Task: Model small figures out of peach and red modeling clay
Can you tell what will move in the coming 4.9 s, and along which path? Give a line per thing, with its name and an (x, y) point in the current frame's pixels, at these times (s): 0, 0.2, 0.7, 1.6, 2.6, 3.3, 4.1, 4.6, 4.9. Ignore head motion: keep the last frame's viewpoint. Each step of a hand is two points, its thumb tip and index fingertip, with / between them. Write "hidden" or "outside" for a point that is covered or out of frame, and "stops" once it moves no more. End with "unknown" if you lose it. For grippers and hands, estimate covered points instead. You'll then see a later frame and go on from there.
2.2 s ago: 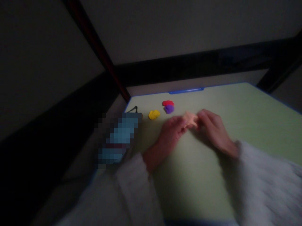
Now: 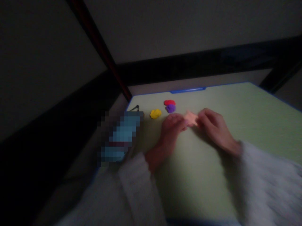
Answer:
left hand: (190, 121)/(182, 118) (190, 121)/(182, 118) (189, 122)/(182, 115) (182, 114)/(180, 113) (186, 120)/(189, 117) (188, 122)/(192, 118) stops
right hand: (197, 114)/(200, 124) (198, 115)/(200, 123) (195, 117)/(195, 124) (193, 122)/(197, 113) (191, 122)/(194, 120) (189, 123)/(190, 121) stops

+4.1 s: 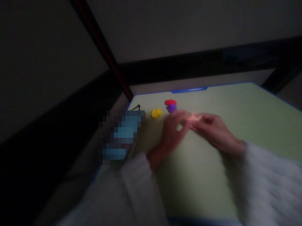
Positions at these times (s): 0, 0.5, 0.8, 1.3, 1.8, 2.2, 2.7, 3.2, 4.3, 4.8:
peach clay star: (193, 118) (192, 119) (193, 119) (192, 122) (190, 122) (191, 125) (192, 126) (192, 123) (193, 124) (191, 121)
left hand: (189, 121)/(192, 119) (190, 124)/(193, 120) (189, 122)/(193, 119) (189, 120)/(191, 123) (185, 116)/(188, 120) (190, 122)/(194, 121) (191, 127)/(194, 123) (191, 124)/(193, 120) (193, 127)/(194, 126) (189, 122)/(188, 118)
right hand: (190, 123)/(191, 121) (189, 124)/(190, 122) (190, 124)/(191, 122) (188, 127)/(190, 119) (189, 126)/(190, 119) (191, 132)/(190, 119) (195, 130)/(190, 116) (193, 127)/(190, 115) (191, 128)/(191, 116) (192, 125)/(192, 113)

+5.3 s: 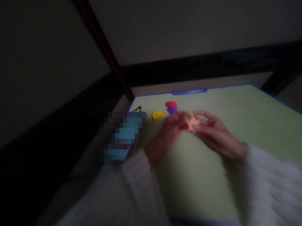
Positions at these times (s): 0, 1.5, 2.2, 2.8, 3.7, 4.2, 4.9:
left hand: (186, 118)/(186, 120) (187, 124)/(187, 126) (188, 126)/(188, 123) (189, 126)/(188, 126) (192, 123)/(188, 130) (193, 123)/(187, 128) (192, 125)/(187, 127)
right hand: (193, 127)/(194, 114) (192, 125)/(195, 115) (194, 120)/(194, 114) (194, 122)/(193, 116) stops

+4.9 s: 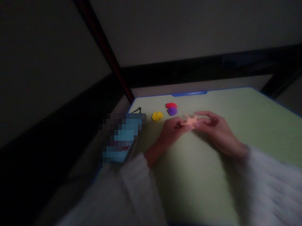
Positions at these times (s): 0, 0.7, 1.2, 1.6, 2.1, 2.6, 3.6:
peach clay star: (191, 122) (191, 125) (190, 128) (191, 128) (193, 122) (192, 130) (192, 125)
left hand: (192, 127)/(186, 129) (191, 126)/(191, 122) (191, 130)/(191, 127) (193, 132)/(193, 132) (192, 130)/(189, 124) (190, 130)/(193, 123) (189, 125)/(189, 125)
right hand: (193, 125)/(195, 114) (190, 129)/(192, 112) (193, 132)/(190, 116) (193, 132)/(190, 116) (198, 124)/(197, 111) (195, 128)/(193, 115) (191, 132)/(193, 115)

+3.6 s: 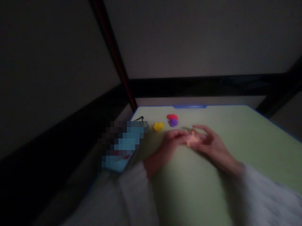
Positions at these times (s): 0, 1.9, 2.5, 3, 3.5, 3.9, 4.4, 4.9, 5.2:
peach clay star: (192, 138) (193, 140) (194, 143) (193, 143) (194, 143) (194, 142) (192, 145) (192, 137) (193, 136)
left hand: (189, 138)/(189, 137) (194, 144)/(194, 141) (192, 143)/(190, 140) (193, 143)/(193, 140) (194, 145)/(193, 141) (193, 144)/(193, 143) (193, 143)/(192, 143) (187, 135)/(188, 135) (190, 138)/(188, 136)
right hand: (191, 145)/(193, 128) (195, 142)/(194, 127) (193, 141)/(193, 131) (193, 141)/(191, 131) (193, 143)/(192, 130) (193, 143)/(192, 131) (193, 144)/(192, 132) (194, 140)/(198, 126) (195, 137)/(198, 127)

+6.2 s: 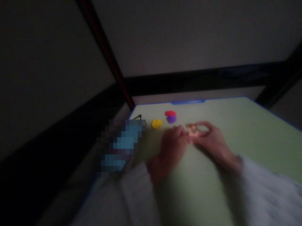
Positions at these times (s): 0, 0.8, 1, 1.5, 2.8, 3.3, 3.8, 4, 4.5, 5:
left hand: (188, 139)/(187, 142) (188, 133)/(189, 137) (190, 133)/(190, 139) (189, 134)/(188, 138) (192, 135)/(186, 125) (187, 135)/(183, 141) (188, 135)/(185, 141) (179, 128)/(181, 139) (186, 131)/(187, 135) (186, 131)/(186, 136)
right hand: (187, 138)/(193, 126) (190, 135)/(195, 121) (190, 136)/(195, 121) (189, 137)/(195, 122) (195, 136)/(200, 122) (196, 138)/(192, 128) (197, 138)/(192, 128) (199, 136)/(192, 132) (201, 133)/(201, 123) (189, 134)/(190, 135)

